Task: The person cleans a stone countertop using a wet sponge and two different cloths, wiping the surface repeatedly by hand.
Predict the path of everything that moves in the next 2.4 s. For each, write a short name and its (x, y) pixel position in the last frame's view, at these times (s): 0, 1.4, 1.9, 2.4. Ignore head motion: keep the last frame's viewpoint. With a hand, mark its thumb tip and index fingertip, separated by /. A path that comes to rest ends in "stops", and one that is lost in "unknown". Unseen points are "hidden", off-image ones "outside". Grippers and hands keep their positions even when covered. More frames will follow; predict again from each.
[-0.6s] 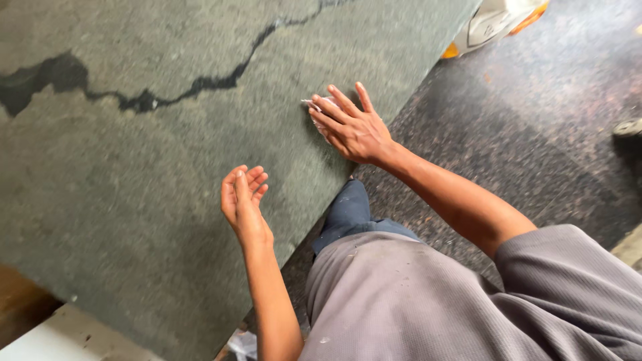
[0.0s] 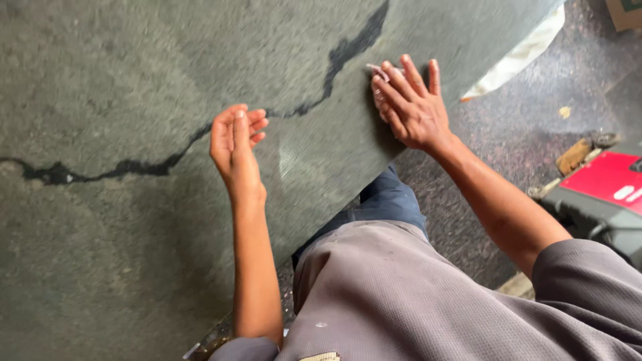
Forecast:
small pale pink cloth: (386, 84) outside outside outside
left hand: (239, 115)/(245, 110) (330, 69)/(296, 67) (317, 54)/(298, 71) (322, 57)/(302, 72)
right hand: (384, 105)/(377, 75) outside outside outside

